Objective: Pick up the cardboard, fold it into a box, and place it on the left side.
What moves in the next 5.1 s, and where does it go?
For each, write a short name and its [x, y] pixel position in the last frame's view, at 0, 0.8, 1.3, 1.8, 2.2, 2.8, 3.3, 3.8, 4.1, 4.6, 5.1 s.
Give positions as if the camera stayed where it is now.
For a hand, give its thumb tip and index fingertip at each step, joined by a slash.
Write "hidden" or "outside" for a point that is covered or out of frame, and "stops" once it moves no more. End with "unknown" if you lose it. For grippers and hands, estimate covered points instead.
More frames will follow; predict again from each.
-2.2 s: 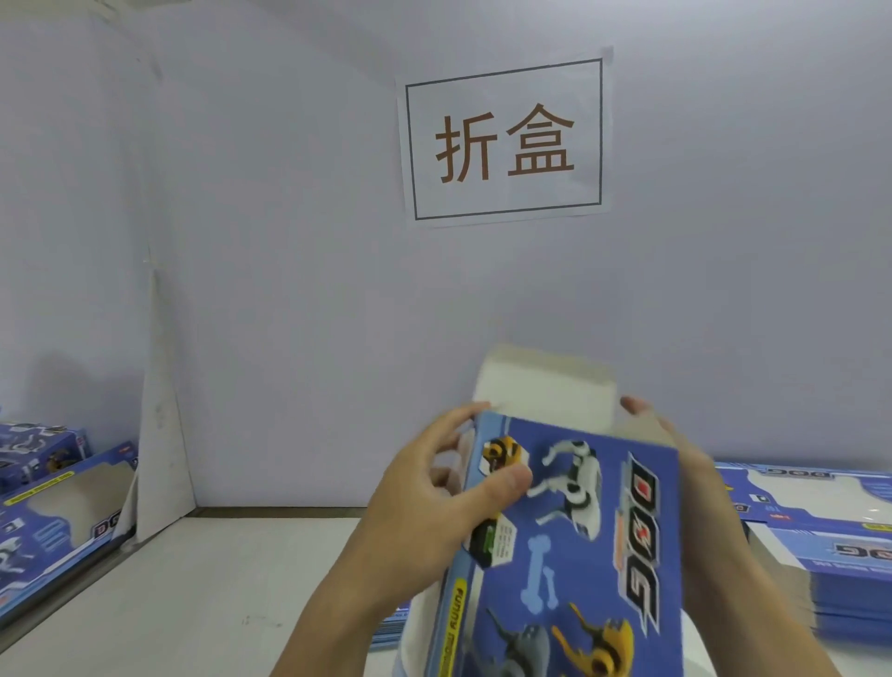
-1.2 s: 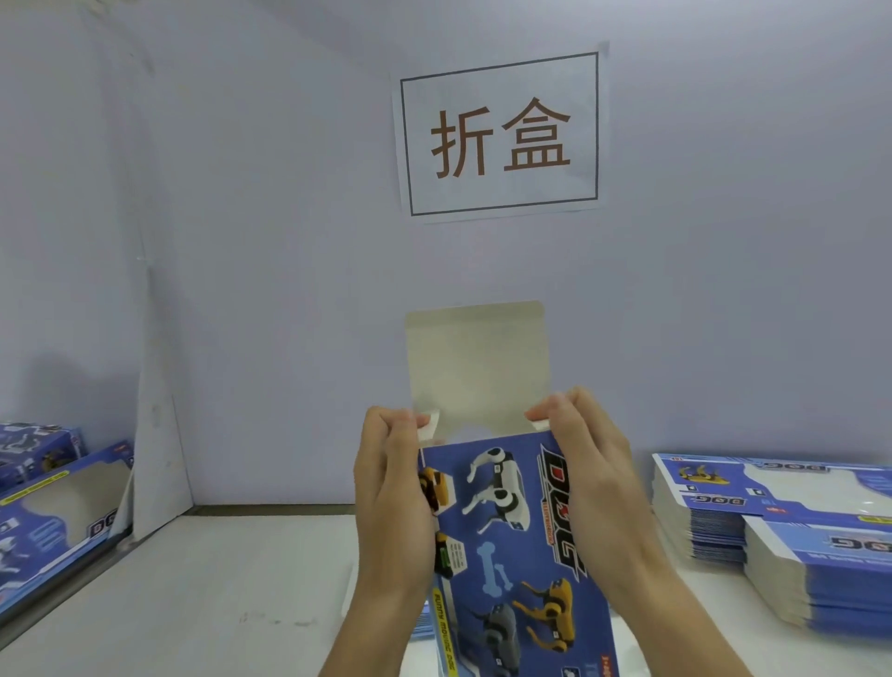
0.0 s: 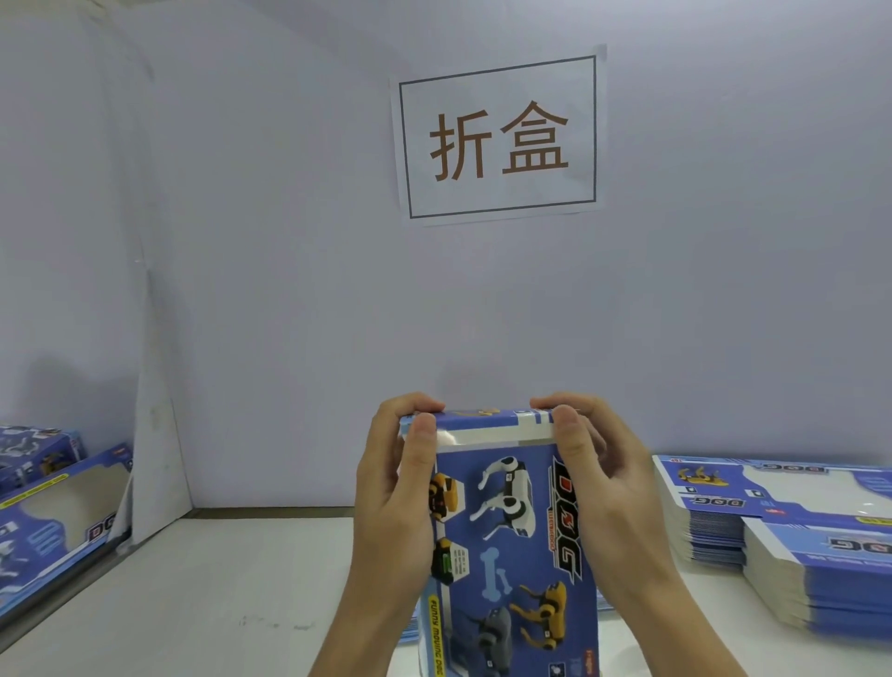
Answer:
blue DOG toy cardboard box: [502, 544] [504, 547] [501, 546] [509, 544] [505, 543] [481, 496] [468, 379] [507, 469] [482, 543] [493, 570] [493, 567]
left hand: [419, 424]/[442, 413] [479, 450]/[469, 426] [464, 454]/[460, 425] [464, 452]/[470, 436] [467, 465]/[459, 449] [446, 439]/[418, 398] [406, 423]/[371, 436] [446, 427]/[390, 399] [448, 457]/[415, 409] [462, 452]/[444, 437] [469, 442]/[430, 433]
right hand: [559, 412]/[535, 409] [558, 430]/[545, 398] [533, 453]/[523, 424] [540, 456]/[536, 449] [538, 451]/[530, 439] [545, 411]/[555, 385] [482, 438]/[470, 438] [535, 473]/[529, 453] [515, 479]/[518, 430] [510, 470]/[532, 417] [508, 471]/[536, 417]

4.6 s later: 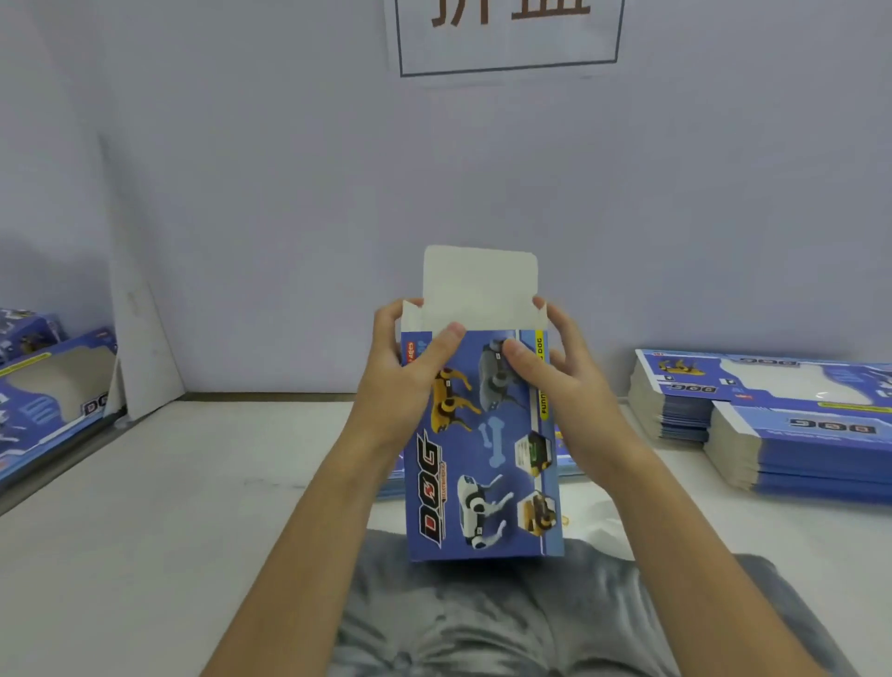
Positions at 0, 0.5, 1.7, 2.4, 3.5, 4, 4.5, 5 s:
blue DOG toy cardboard box: [481, 433] [481, 430] [486, 452] [554, 493] [481, 556] [522, 441] [484, 400] [447, 238]
left hand: [456, 324]/[436, 312] [463, 309]/[423, 306] [412, 332]/[439, 349] [424, 310]/[437, 327] [449, 383]/[453, 375] [459, 377]/[471, 363] [414, 358]/[428, 354] [323, 253]/[348, 237]
right hand: [503, 341]/[528, 295] [501, 342]/[532, 294] [566, 348]/[513, 349] [559, 302]/[492, 370] [510, 391]/[506, 385] [636, 353]/[643, 329] [656, 433]/[632, 410] [592, 423]/[577, 417]

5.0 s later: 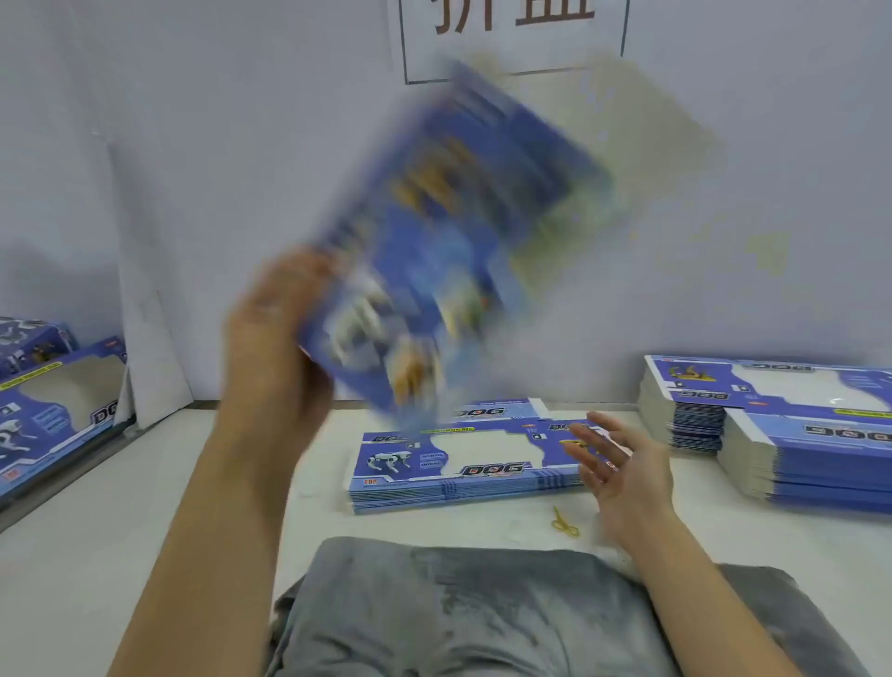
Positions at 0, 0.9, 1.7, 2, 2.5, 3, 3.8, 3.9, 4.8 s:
blue DOG toy cardboard box: [481, 448] [487, 450] [543, 424] [566, 380] [546, 353] [511, 362] [477, 336] [454, 315] [594, 333]
left hand: [329, 261]/[353, 244] [449, 486]/[443, 468] [547, 500]/[531, 503] [480, 426]/[479, 402] [435, 320]/[459, 334] [448, 344]/[446, 332] [471, 340]/[409, 330] [456, 325]/[389, 326] [576, 374]/[577, 321]
right hand: [601, 430]/[585, 423] [564, 448]/[536, 440] [557, 429]/[547, 431] [584, 400]/[576, 388] [587, 362]/[581, 342] [548, 377]/[542, 343] [512, 345]/[551, 297] [518, 331]/[567, 280] [578, 320]/[595, 295]

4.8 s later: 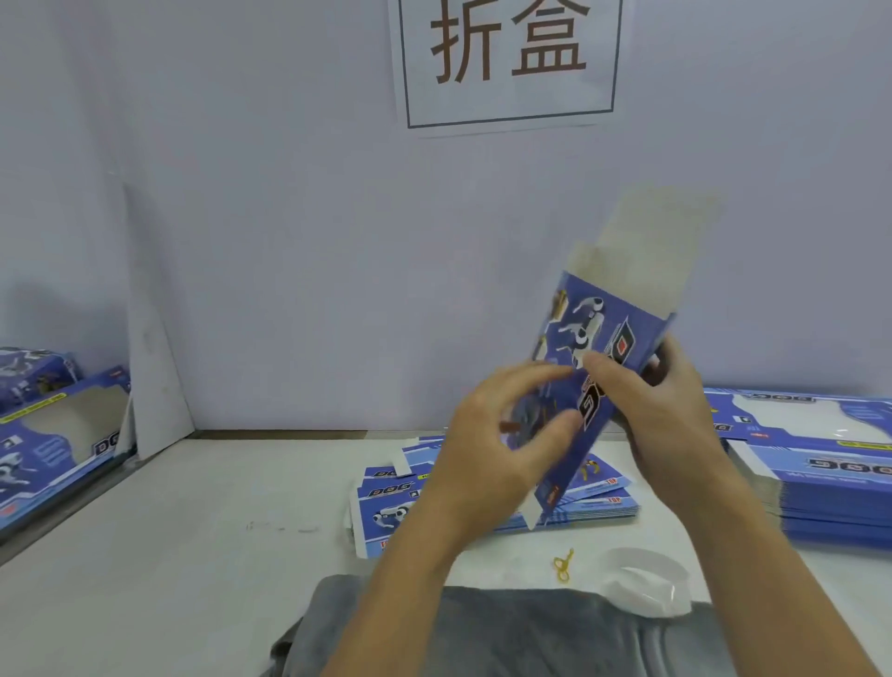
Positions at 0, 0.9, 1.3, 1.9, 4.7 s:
blue DOG toy cardboard box: [592, 370] [532, 420] [505, 427] [514, 451] [579, 563]
left hand: [575, 412]/[575, 358] [502, 346]/[476, 307] [491, 340]/[419, 261] [443, 305]/[448, 349] [480, 417]/[484, 424]
right hand: [576, 358]/[592, 331] [549, 345]/[621, 264] [519, 355]/[592, 266] [577, 307]/[522, 310] [531, 423]/[525, 422]

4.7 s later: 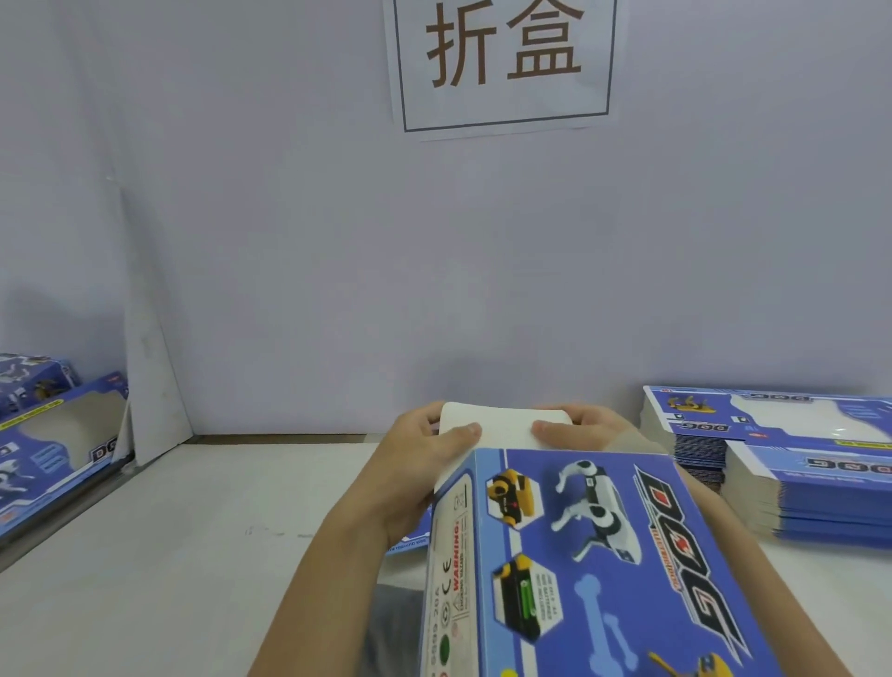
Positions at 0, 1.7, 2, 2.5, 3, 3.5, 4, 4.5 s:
blue DOG toy cardboard box: [578, 565] [549, 491] [534, 404] [498, 418] [510, 433] [507, 424] [492, 424] [501, 429]
left hand: [478, 420]/[482, 427] [530, 400]/[502, 320] [481, 335]/[435, 256] [460, 312]/[422, 322] [453, 350]/[418, 272] [406, 328]/[438, 321] [419, 322]/[431, 312] [456, 331]/[455, 313]
right hand: [529, 425]/[523, 425] [615, 334]/[607, 340] [569, 309]/[559, 255] [528, 351]/[532, 311] [572, 340]/[566, 271] [599, 333]/[538, 309] [563, 317]/[534, 306] [553, 325]/[548, 317]

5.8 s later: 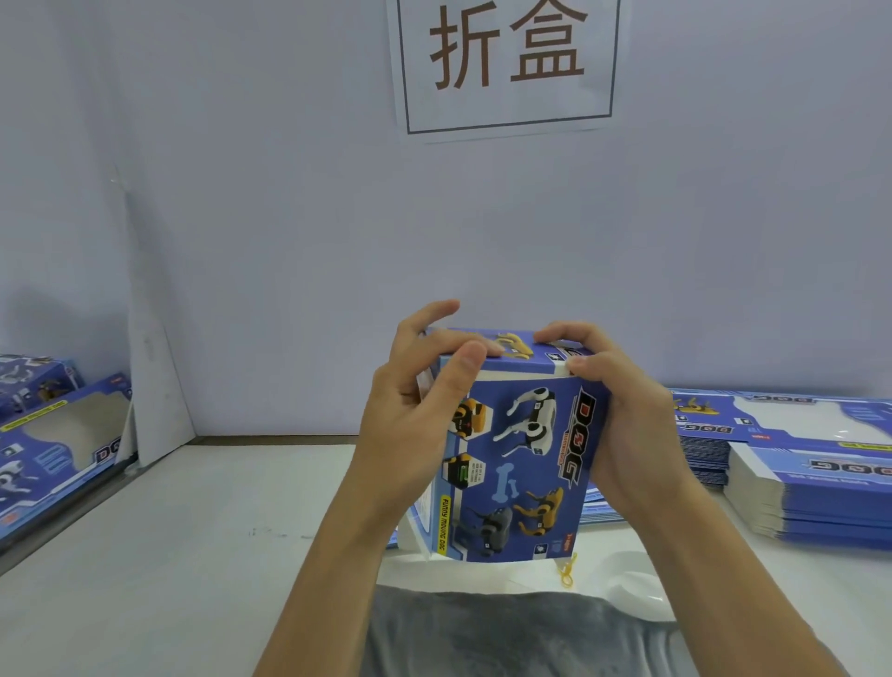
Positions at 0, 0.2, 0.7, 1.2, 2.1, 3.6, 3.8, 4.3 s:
blue DOG toy cardboard box: [513, 447] [512, 447] [505, 445] [504, 442] [485, 354] [490, 459] [509, 469] [507, 479]
left hand: [471, 348]/[499, 340] [472, 341]/[497, 343] [458, 344]/[473, 334] [476, 364]/[500, 346] [444, 344]/[400, 308] [442, 342]/[407, 300] [470, 357]/[452, 322] [459, 337]/[439, 332]
right hand: [564, 370]/[539, 347] [565, 355]/[542, 346] [551, 354]/[536, 344] [542, 356]/[537, 362] [529, 318]/[538, 292] [535, 380]/[538, 333] [543, 357]/[558, 320] [529, 359]/[522, 326]

